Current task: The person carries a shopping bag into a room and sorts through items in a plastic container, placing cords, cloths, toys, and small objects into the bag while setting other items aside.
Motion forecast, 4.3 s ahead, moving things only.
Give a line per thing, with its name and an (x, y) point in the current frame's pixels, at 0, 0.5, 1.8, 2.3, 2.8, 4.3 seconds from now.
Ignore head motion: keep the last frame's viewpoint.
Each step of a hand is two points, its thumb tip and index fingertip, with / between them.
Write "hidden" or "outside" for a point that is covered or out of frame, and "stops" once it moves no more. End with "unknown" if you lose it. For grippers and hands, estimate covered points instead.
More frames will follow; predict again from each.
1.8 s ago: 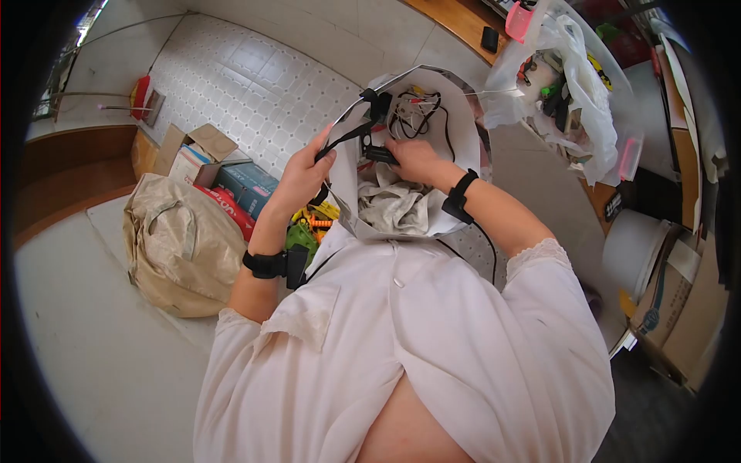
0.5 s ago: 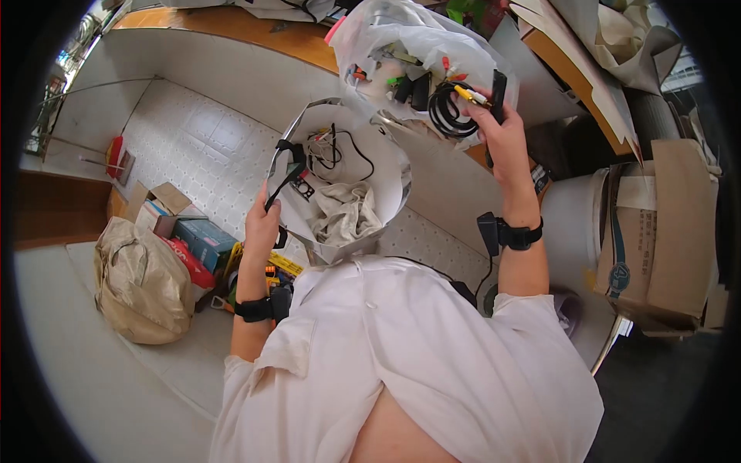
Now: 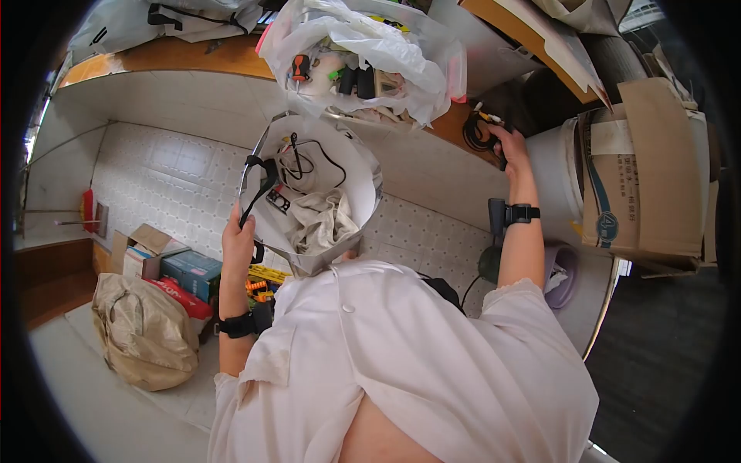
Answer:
silver shopping bag with black handles: (313, 193) (307, 189) (279, 210) (276, 208) (278, 190) (306, 186)
tangled black and white cords: (303, 162) (303, 162) (296, 172) (311, 175) (327, 170) (506, 121)
left hand: (249, 217)/(249, 203) (251, 223)/(242, 204) (233, 238)/(225, 219) (226, 230)/(217, 208) (226, 227)/(222, 213) (245, 215)/(246, 207)
right hand: (491, 125)/(492, 125) (483, 118)/(493, 110) (298, 193)/(294, 194) (297, 164)/(295, 165) (314, 165)/(310, 156) (519, 114)/(518, 117)

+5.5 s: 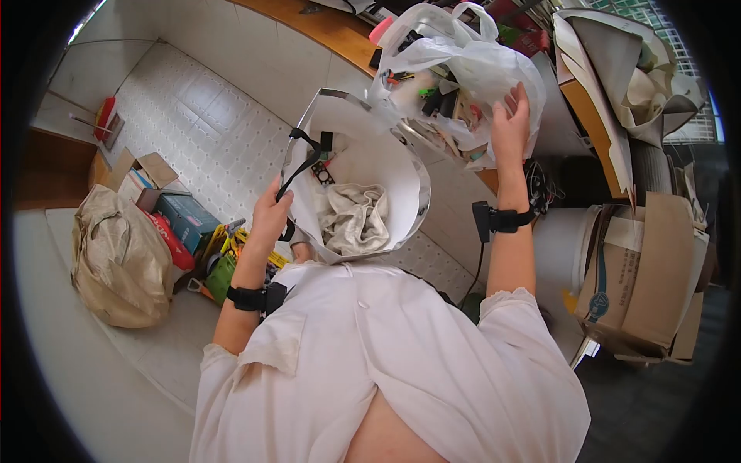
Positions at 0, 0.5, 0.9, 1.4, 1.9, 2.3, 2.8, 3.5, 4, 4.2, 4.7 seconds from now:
green lighter: (426, 93) (426, 93) (439, 78) (445, 106) (448, 151) (505, 182) hidden hidden hidden (504, 176) (504, 176)
stubby orange and black screwdriver: (397, 79) (397, 79) (397, 79) (397, 79) (397, 79) (397, 79) (397, 79) (400, 69) (425, 72) (425, 118) (511, 190)
right hand: (497, 102)/(516, 85) (422, 104)/(430, 86) (433, 86)/(441, 76) (454, 96)/(445, 92) (461, 144)/(453, 138) (507, 175)/(510, 176) (451, 170)/(448, 172) (392, 76)/(405, 58) (427, 72)/(429, 68) (442, 108)/(428, 101) (503, 188)/(508, 181)

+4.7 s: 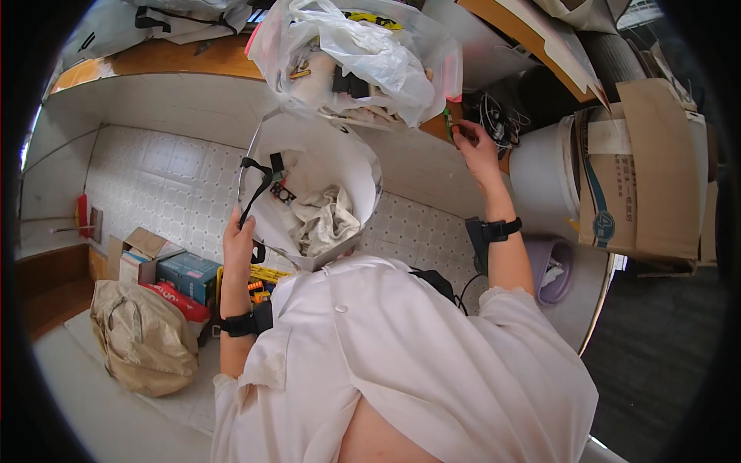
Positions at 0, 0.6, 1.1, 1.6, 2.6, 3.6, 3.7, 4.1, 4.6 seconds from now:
bunch of black rectangular gadgets: (351, 84) (351, 84) (351, 84) (351, 84) (367, 58) (419, 156) (451, 156) (455, 119) (454, 113)
white plastic bag with yellow label: (355, 61) (355, 61) (349, 48) (334, 55) (357, 52) (344, 64) stops
right hand: (455, 135)/(458, 125) (458, 103)/(463, 99) (378, 59)/(372, 42) (363, 75)/(362, 67) (372, 64)/(382, 61) (439, 154)/(427, 143) (472, 155)/(462, 146) (457, 111)/(457, 112) (457, 105)/(465, 99)

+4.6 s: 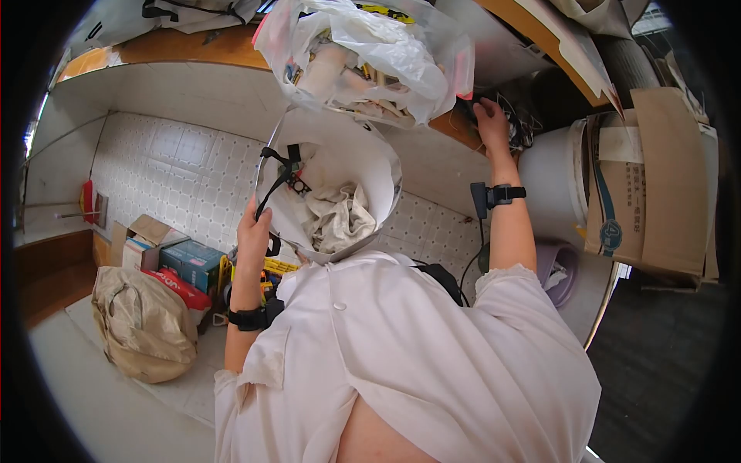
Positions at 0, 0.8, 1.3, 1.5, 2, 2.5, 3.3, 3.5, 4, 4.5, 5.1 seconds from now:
silver shopping bag with black handles: (330, 185) (325, 182) (321, 185) (318, 184) (314, 180) (317, 180) (321, 184) (322, 183) (325, 183) (329, 185) (323, 182)
white remote control: hidden hidden hidden hidden hidden (384, 69) (381, 78) (372, 115) (408, 172) (485, 116) (477, 118)
white plastic bag with yellow label: (365, 60) (365, 60) (377, 53) (382, 47) (360, 53) stops
left hand: (267, 212)/(265, 195) (267, 212)/(257, 192) (266, 216)/(255, 194) (264, 215)/(253, 194) (259, 213)/(249, 192) (262, 215)/(249, 194) (265, 214)/(254, 193) stops
right hand: (474, 104)/(481, 99) (461, 119)/(474, 103) (443, 19)/(452, 14) (447, 11)/(452, 8) (361, 80)/(360, 58) (388, 91)/(402, 78) (416, 72)/(408, 75) (403, 104)/(396, 104) (434, 165)/(430, 157) (488, 137)/(502, 124) (360, 117)/(351, 104)

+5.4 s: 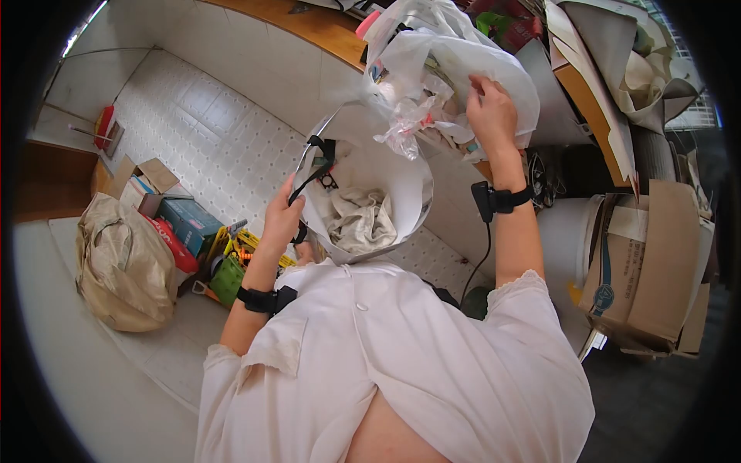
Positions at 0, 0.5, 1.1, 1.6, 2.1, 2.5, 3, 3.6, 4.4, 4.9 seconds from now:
silver shopping bag with black handles: (365, 184) (364, 183) (364, 184) (364, 182) (364, 183) (364, 183) (365, 184) (362, 184) (352, 171) (349, 178)
white plastic bag with yellow label: (454, 81) (441, 73) (444, 75) (451, 80) (439, 74) (454, 81) (455, 76) (450, 82) (439, 90) (439, 90)
clear wrapper with red print: (408, 131) (408, 131) (408, 131) (408, 131) (408, 131) (408, 131) (408, 131) (408, 131) (408, 131) (324, 210)
left hand: (302, 197)/(293, 173) (302, 197)/(295, 173) (302, 199)/(295, 174) (302, 198)/(295, 174) (302, 198)/(295, 174) (303, 197)/(295, 173) (303, 198)/(295, 173) (300, 197)/(294, 175) (288, 183)/(286, 171) (282, 197)/(278, 181)
right hand: (472, 92)/(472, 78) (436, 104)/(436, 104) (443, 92)/(444, 90) (453, 93)/(449, 87) (427, 94)/(433, 88) (453, 81)/(452, 75) (471, 89)/(465, 79) (467, 56)/(474, 44) (390, 127)/(384, 117) (325, 217)/(319, 206)

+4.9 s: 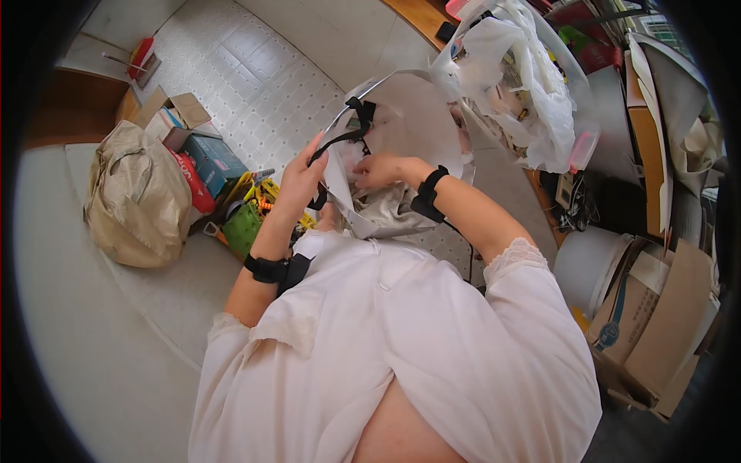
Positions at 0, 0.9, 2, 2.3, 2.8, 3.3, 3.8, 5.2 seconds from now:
silver shopping bag with black handles: (401, 150) (418, 150) (419, 153) (420, 150) (411, 163) (414, 150) (426, 151) (411, 155)
white plastic bag with yellow label: (515, 88) (510, 65) (537, 91) (540, 91) (449, 118) (457, 138) (431, 134) (408, 132)
clear wrapper with red print: (362, 176) (384, 161) (384, 161) (384, 161) hidden hidden hidden hidden
left hand: (326, 155)/(323, 136) (346, 146)/(344, 132) (349, 151)/(344, 132) (353, 148)/(346, 128) (355, 144)/(349, 127) (352, 142)/(347, 125) (357, 147)/(352, 130) (347, 154)/(338, 131)
right hand: (363, 183)/(358, 171) (526, 116)/(545, 73) (607, 97)/(597, 92) (609, 105)/(597, 96) (416, 165)/(409, 152) (432, 167)/(433, 162) (395, 165)/(403, 132) (533, 56)/(522, 53)

